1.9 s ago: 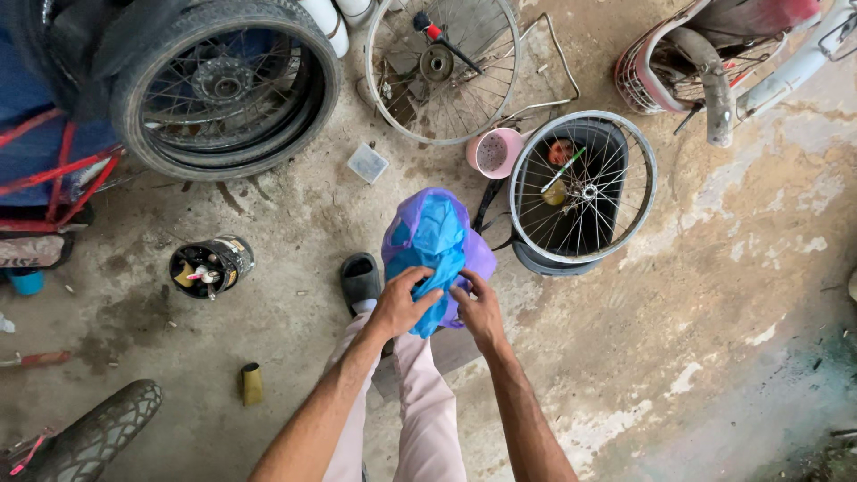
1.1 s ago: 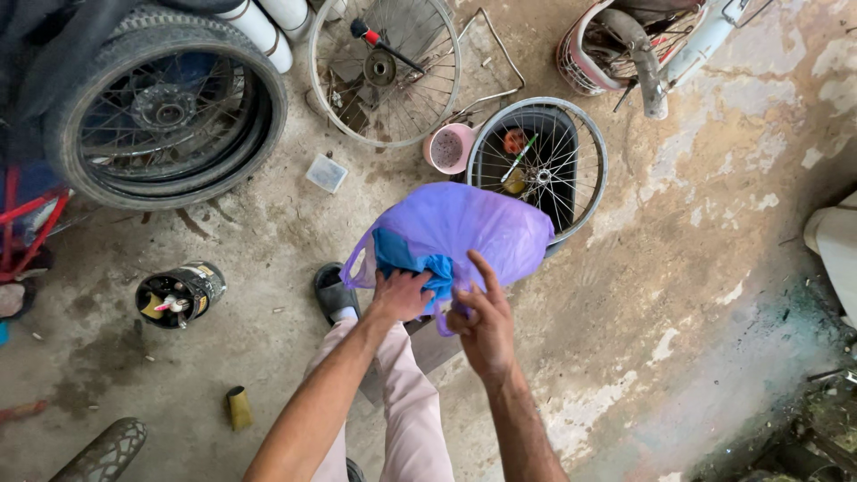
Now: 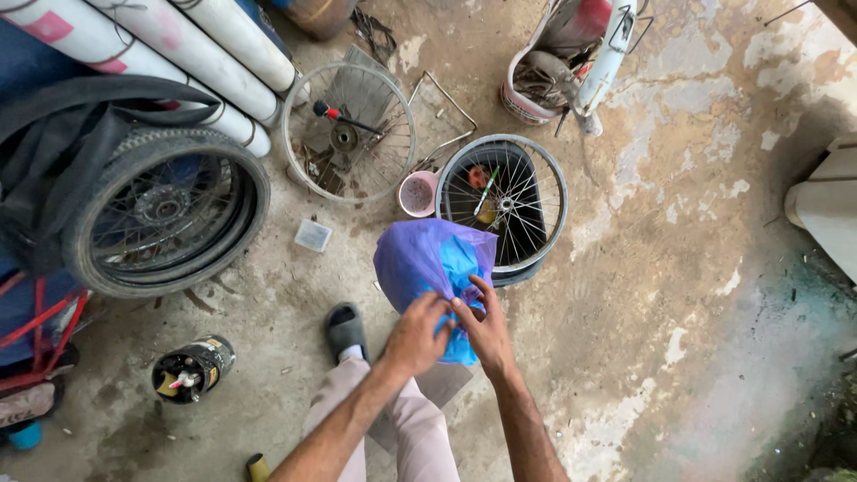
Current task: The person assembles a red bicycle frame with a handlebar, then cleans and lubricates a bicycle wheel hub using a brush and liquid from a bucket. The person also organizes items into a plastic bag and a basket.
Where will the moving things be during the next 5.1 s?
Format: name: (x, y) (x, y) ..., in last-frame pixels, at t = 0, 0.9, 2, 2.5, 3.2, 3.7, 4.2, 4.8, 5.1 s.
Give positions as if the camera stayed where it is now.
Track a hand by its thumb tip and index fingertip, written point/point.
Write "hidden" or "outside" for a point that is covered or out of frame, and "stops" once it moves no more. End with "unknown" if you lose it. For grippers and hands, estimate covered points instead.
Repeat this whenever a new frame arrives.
purple plastic bag: (428, 268) (510, 246) (713, 179) (631, 137) (592, 158) stops
crumpled blue plastic: (459, 288) (537, 244) (765, 192) (665, 160) (592, 156) stops
left hand: (452, 323)/(449, 307) (494, 238)/(494, 225) (727, 172)/(709, 165) (688, 117)/(673, 113) (651, 122)/(638, 123) (709, 31)/(693, 33) outside outside outside
right hand: (457, 303)/(470, 276) (559, 248)/(573, 221) (803, 154)/(805, 131) (706, 115)/(701, 105) (635, 128)/(625, 131) outside outside outside outside

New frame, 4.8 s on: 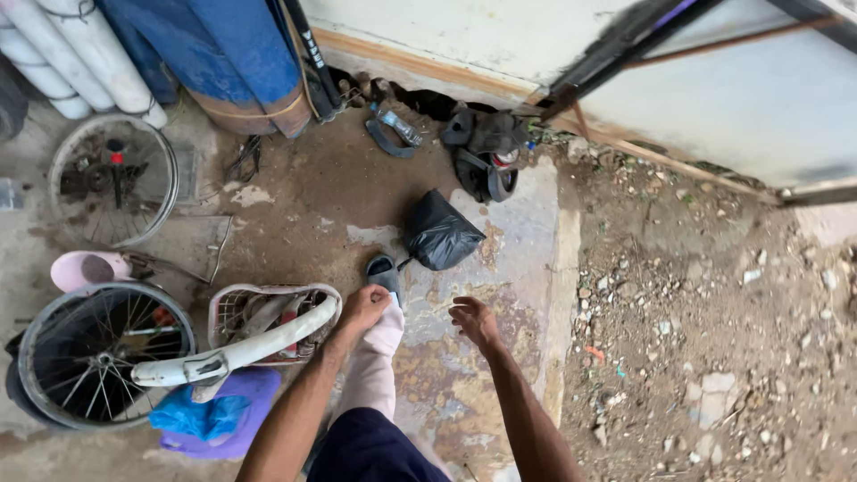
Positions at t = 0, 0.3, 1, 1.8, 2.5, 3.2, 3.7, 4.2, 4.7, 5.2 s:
pink-rimmed wire basket of bicycle parts: (272, 325) (272, 325) (272, 325) (272, 325) (272, 325) (272, 325) (272, 325) (272, 325) (286, 318) (293, 314)
clear plastic bottle with blue cap: (396, 126) (396, 126) (396, 126) (391, 116) (391, 160) (399, 201) (392, 190) stops
curved black rubber strip: (386, 142) (386, 142) (386, 142) (382, 136) (382, 200) (388, 228) stops
left hand: (390, 298)/(384, 294) (402, 249)/(398, 250) (420, 188)/(414, 190) (399, 152)/(398, 146) (395, 195)/(394, 193) (405, 228)/(402, 227) (372, 295)/(368, 297) (293, 365)/(293, 363) (277, 349)/(267, 362) (291, 348)/(277, 359)
right hand: (453, 309)/(454, 300) (455, 245)/(456, 238) (435, 162)/(438, 153) (399, 130)/(405, 112) (399, 163)/(393, 151) (412, 197)/(399, 192) (359, 244)/(350, 242) (296, 279)/(294, 278) (291, 285)/(282, 286) (296, 280)/(290, 283)

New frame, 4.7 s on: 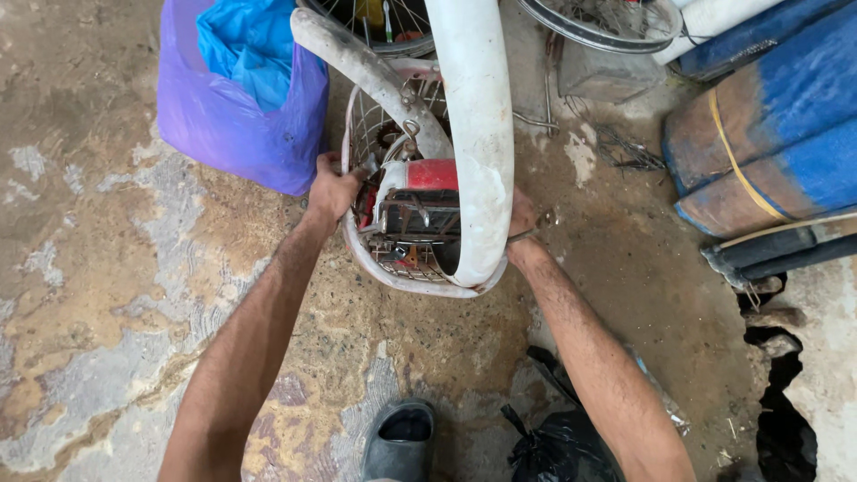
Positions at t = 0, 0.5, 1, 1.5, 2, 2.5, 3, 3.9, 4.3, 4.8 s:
pink-rimmed wire basket of bicycle parts: (426, 187) (435, 199) (557, 215) (803, 309) outside (856, 386) outside outside stops
clear plastic bottle with blue cap: (656, 391) (656, 391) (656, 391) (656, 391) (656, 391) (656, 391) (656, 391) (638, 369) (642, 363) (832, 406)
curved black rubber strip: (552, 372) (552, 372) (552, 372) (552, 372) (552, 372) (552, 372) (552, 372) (575, 385) (565, 381) (643, 357)
left hand: (362, 172)/(333, 159) (366, 195)/(341, 173) (488, 196)/(459, 172) (721, 283)/(683, 246) (785, 368)/(757, 337) (767, 361)/(739, 333) (755, 372)/(728, 355) (566, 394)/(586, 373) (554, 381)/(571, 366) (645, 376)/(639, 349)
right hand: (489, 196)/(484, 182) (505, 203)/(494, 194) (638, 238)/(620, 227) outside outside outside outside (631, 404)/(652, 363) (637, 386)/(655, 375) (813, 428)/(833, 417)

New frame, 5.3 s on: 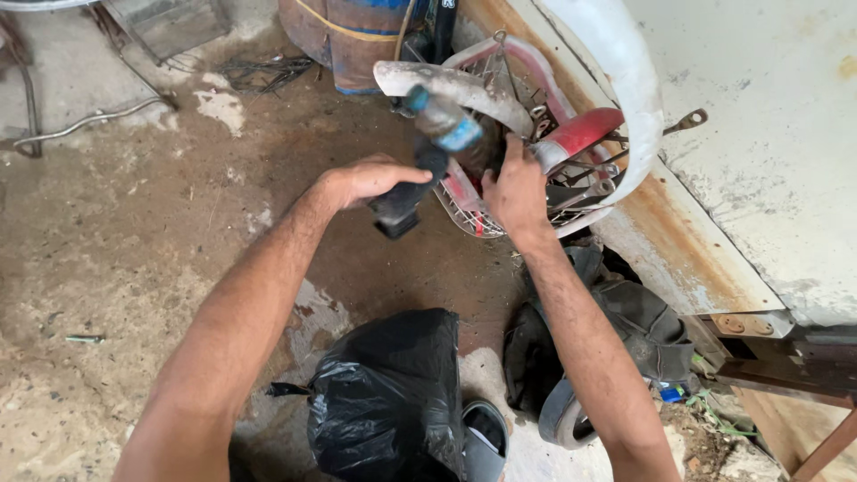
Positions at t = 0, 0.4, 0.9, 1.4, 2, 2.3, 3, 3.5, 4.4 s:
curved black rubber strip: (408, 194) (447, 174) (469, 203) (568, 259) (568, 204) stops
tied black plastic bag: (386, 395) (386, 395) (386, 395) (386, 395) (386, 395) (386, 395) (397, 391) (403, 393) (489, 307)
left hand: (428, 177)/(421, 191) (447, 177)/(439, 182) (457, 215)/(451, 220) (472, 267)/(467, 268) (435, 287)/(429, 275) (355, 350)/(342, 328) (305, 399)/(294, 397) (329, 371)/(328, 379) (481, 282)/(480, 288)
right hand: (491, 174)/(513, 136) (485, 195)/(491, 169) (480, 244)/(503, 208) (606, 285)/(606, 247) (550, 254)/(554, 222) (455, 330)/(457, 298) (360, 421)/(337, 340) (388, 401)/(355, 323) (527, 351)/(524, 273)

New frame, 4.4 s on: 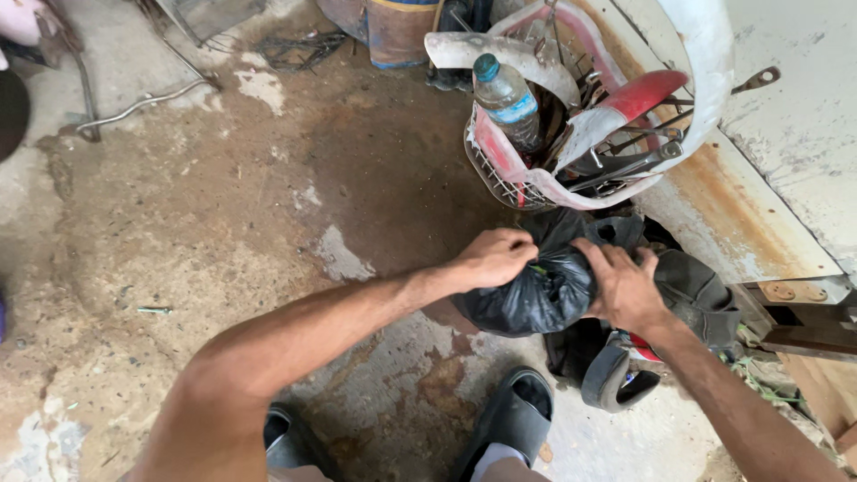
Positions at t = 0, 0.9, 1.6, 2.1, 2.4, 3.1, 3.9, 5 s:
tied black plastic bag: (536, 278) (556, 279) stops
left hand: (538, 252)/(535, 258) (559, 283)/(564, 257) (304, 218)/(292, 184) outside unknown
right hand: (580, 319)/(577, 242) (595, 236)/(573, 203) (367, 202)/(343, 148) (162, 239)/(120, 107) unknown

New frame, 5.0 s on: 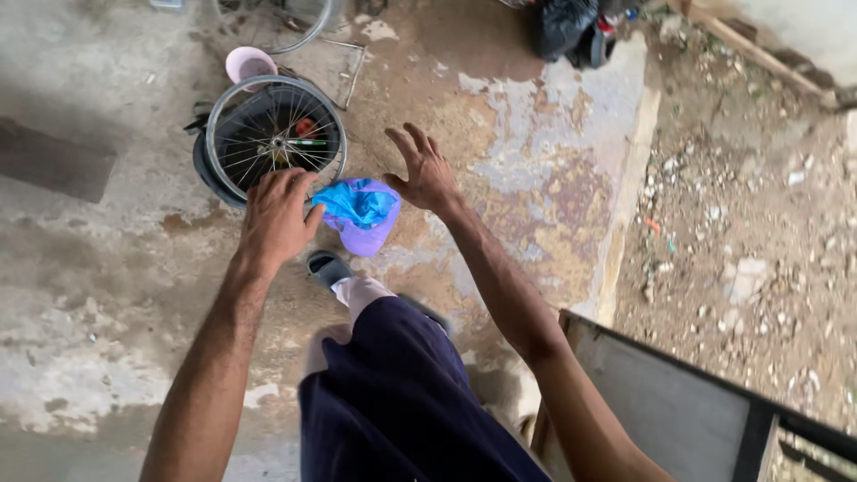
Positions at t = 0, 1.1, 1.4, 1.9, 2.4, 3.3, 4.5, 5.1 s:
left hand: (322, 209)/(313, 175) (159, 168)/(183, 144) (114, 157)/(142, 136) (8, 110)/(41, 90) outside (173, 94)/(188, 90) (197, 97)/(208, 95) (216, 61)/(221, 50)
right hand: (388, 180)/(390, 129) (255, 221)/(301, 193) (212, 232)/(261, 211) (122, 209)/(167, 190) (80, 114)/(132, 104) (208, 128)/(236, 117) (225, 139)/(245, 120) (228, 71)/(237, 62)

